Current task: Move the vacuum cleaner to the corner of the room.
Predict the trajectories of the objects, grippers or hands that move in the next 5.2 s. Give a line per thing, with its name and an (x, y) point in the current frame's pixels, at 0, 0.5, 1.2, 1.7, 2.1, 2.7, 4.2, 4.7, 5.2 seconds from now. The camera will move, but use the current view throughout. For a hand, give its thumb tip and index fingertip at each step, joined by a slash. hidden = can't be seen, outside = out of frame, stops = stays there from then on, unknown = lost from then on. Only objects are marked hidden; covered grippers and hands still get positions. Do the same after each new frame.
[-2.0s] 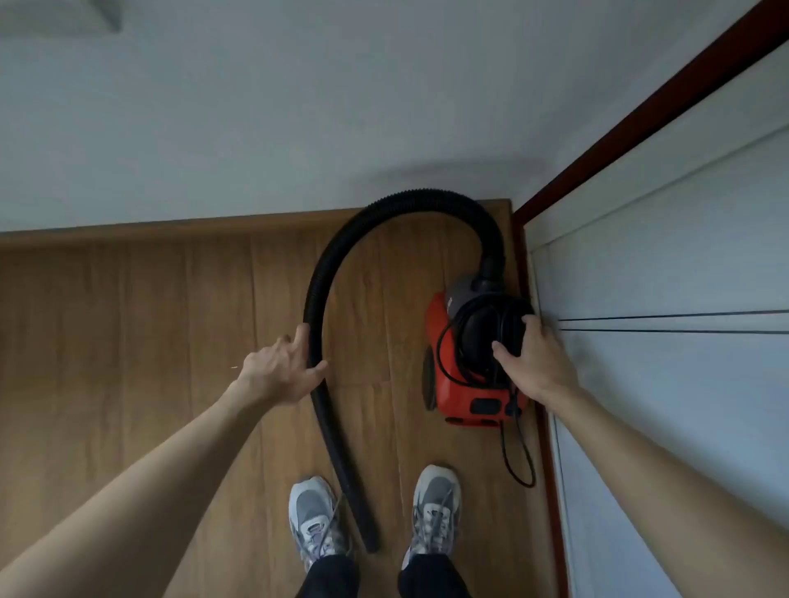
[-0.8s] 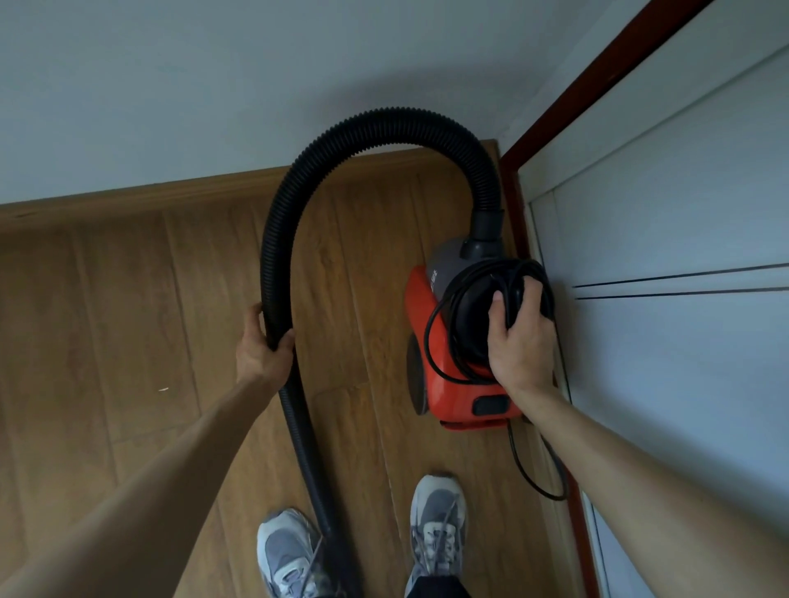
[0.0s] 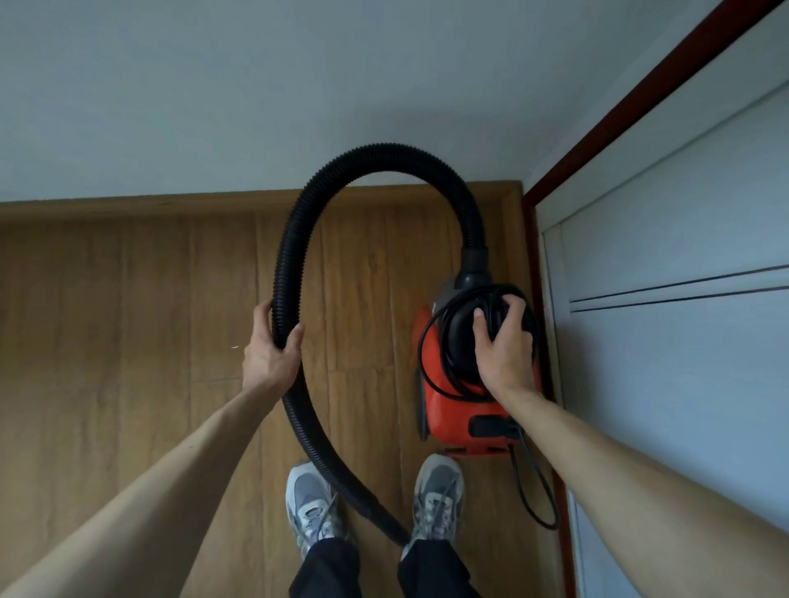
red canister vacuum cleaner with black hose: (471, 370) (503, 441) hidden hidden hidden hidden hidden hidden hidden
black power plug with cord: (513, 427) (585, 536) hidden hidden hidden hidden hidden hidden hidden
left hand: (300, 325)/(276, 298) (222, 371)/(173, 345) unknown
right hand: (481, 309)/(500, 297) (492, 332)/(508, 312) unknown

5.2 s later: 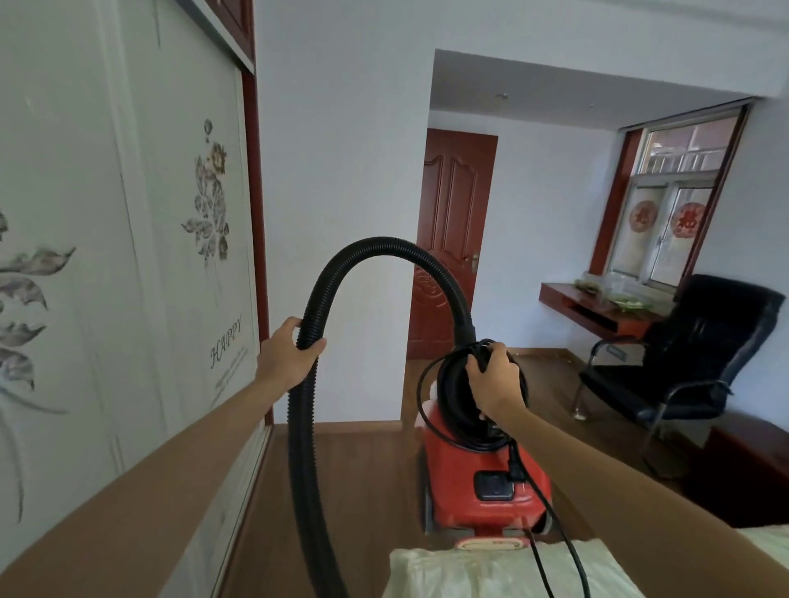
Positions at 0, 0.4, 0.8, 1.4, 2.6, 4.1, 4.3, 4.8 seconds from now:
red canister vacuum cleaner with black hose: (481, 449) (440, 388) (429, 353) (429, 318) (475, 298) (535, 284) (541, 285) (552, 290)
black power plug with cord: (517, 466) (468, 403) (451, 361) (448, 324) (486, 307) (541, 290) (548, 290) (559, 295)
left hand: (326, 337)/(310, 328) (325, 307)/(313, 297) (337, 298)/(328, 293) (360, 279)/(352, 276) (442, 262)/(438, 259) (508, 259)/(506, 256) (513, 260)/(510, 257) (523, 267)/(519, 264)
right hand: (473, 355)/(487, 352) (442, 318)/(452, 319) (429, 297)/(437, 299) (431, 278)/(438, 281) (487, 273)/(496, 273) (545, 264)/(551, 266) (550, 266)/(556, 267) (558, 274)/(563, 275)

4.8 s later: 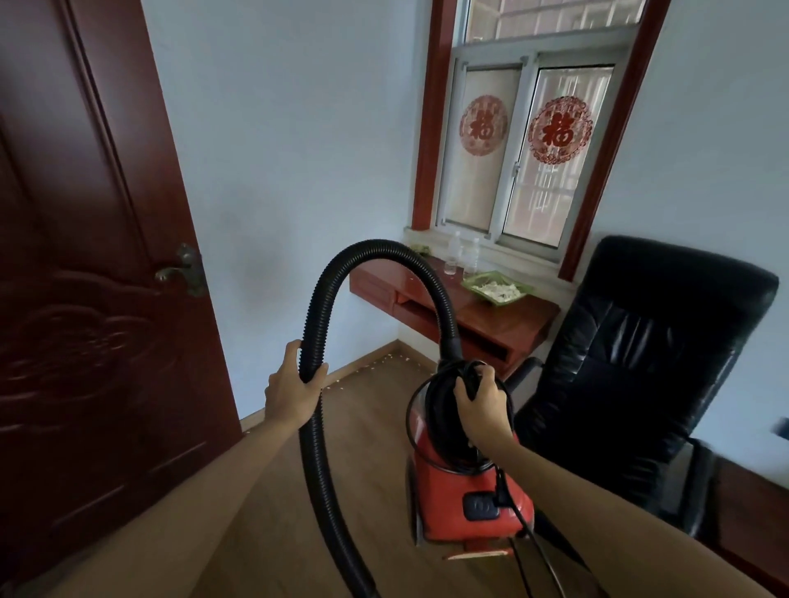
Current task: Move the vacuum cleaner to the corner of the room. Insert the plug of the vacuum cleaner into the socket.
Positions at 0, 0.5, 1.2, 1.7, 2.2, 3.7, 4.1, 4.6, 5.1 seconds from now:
red canister vacuum cleaner with black hose: (466, 464) (429, 392) (382, 371) (389, 389) (379, 435) (374, 475) (374, 474) (413, 448) (413, 448)
black power plug with cord: (503, 493) (476, 453) (443, 462) (442, 493) (430, 517) (423, 541) (427, 539) stops
left hand: (326, 364)/(307, 346) (328, 373)/(317, 366) (328, 419)/(318, 416) (333, 451)/(321, 444) (334, 492)/(325, 483) (332, 526)/(319, 522) (331, 531)/(318, 525) (331, 504)/(315, 508) (294, 401)/(270, 390)
right hand: (461, 379)/(471, 371) (432, 374)/(441, 367) (401, 408)/(407, 404) (397, 448)/(401, 445) (389, 472)/(393, 470) (389, 498)/(394, 492) (394, 497)/(399, 489) (383, 477)/(390, 472) (341, 374)/(344, 360)

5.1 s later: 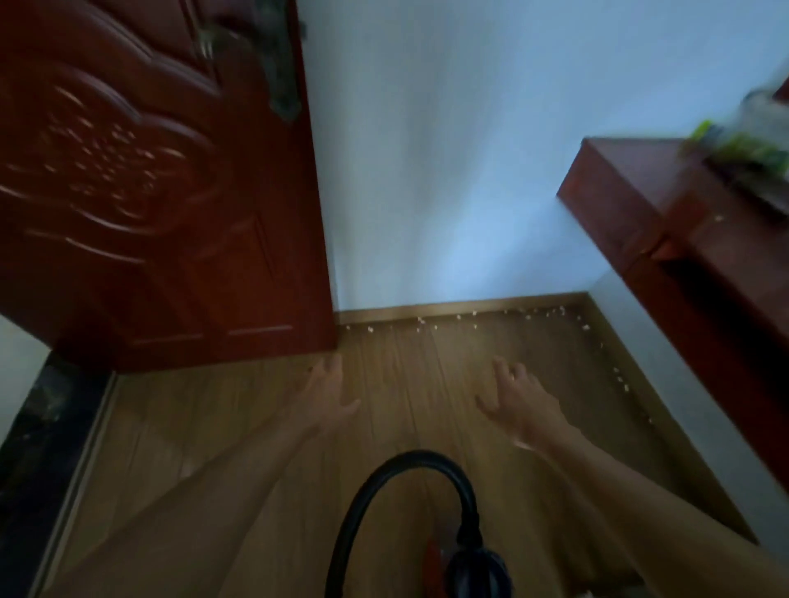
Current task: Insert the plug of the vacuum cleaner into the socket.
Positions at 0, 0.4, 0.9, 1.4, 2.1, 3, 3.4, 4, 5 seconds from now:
left hand: (362, 397)/(333, 349) (314, 251)/(287, 180) (358, 168)/(338, 71) (701, 179)/(655, 36) unknown
right hand: (474, 391)/(494, 355) (469, 245)/(502, 175) (583, 135)/(650, 33) outside unknown

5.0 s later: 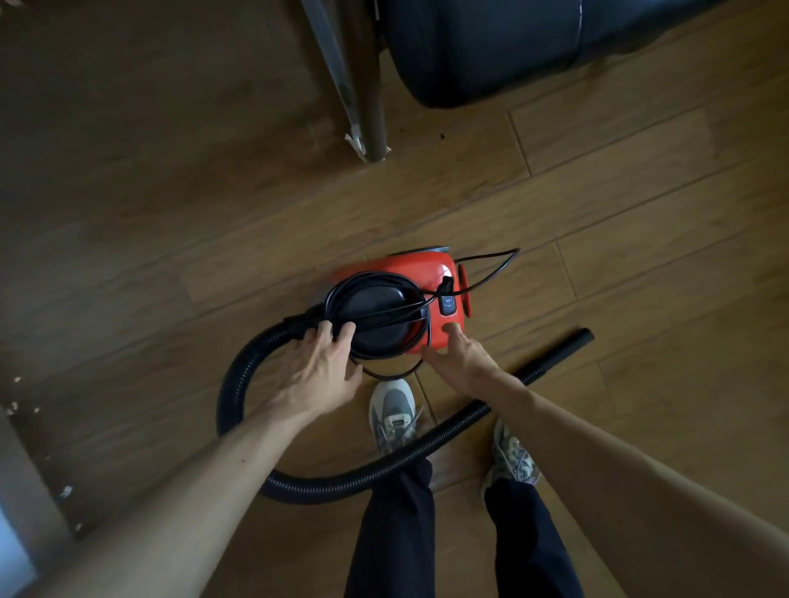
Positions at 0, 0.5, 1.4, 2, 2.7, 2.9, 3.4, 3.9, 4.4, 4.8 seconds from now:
black power plug with cord: (445, 291) (443, 281) (626, 193) outside hidden hidden hidden hidden hidden hidden
left hand: (362, 363)/(351, 325) (337, 340)/(342, 331) (468, 312)/(466, 308) outside unknown
right hand: (422, 345)/(440, 330) (431, 290)/(432, 298) (611, 202)/(587, 221) outside unknown

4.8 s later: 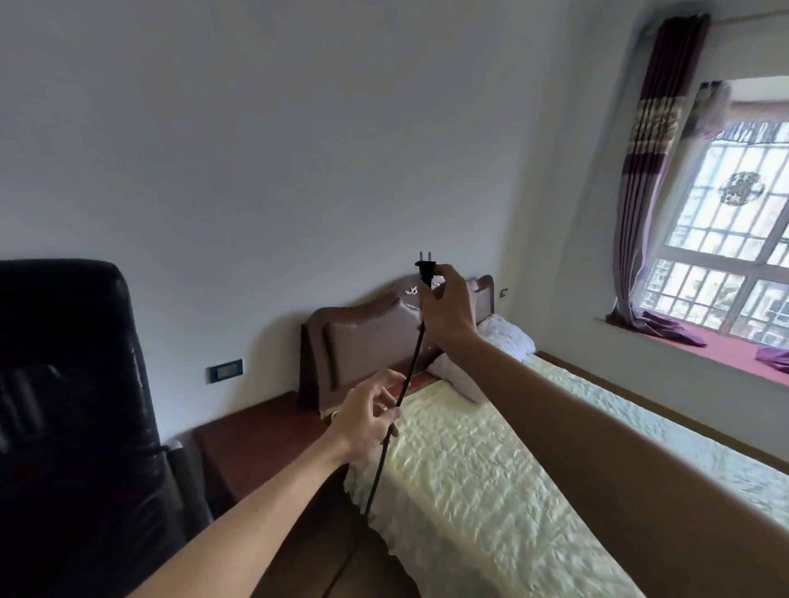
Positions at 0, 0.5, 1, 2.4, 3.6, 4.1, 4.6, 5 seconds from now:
black power plug with cord: (427, 269) (396, 254) (361, 235) (264, 301) (234, 373) stops
left hand: (399, 407)/(408, 385) (375, 349)/(380, 333) (347, 315)/(349, 303) (267, 344)/(264, 337) (248, 403)/(245, 396) stops
right hand: (419, 283)/(417, 271) (391, 264)/(389, 254) (361, 244)/(360, 239) (264, 307)/(264, 304) (235, 377)/(234, 375) stops

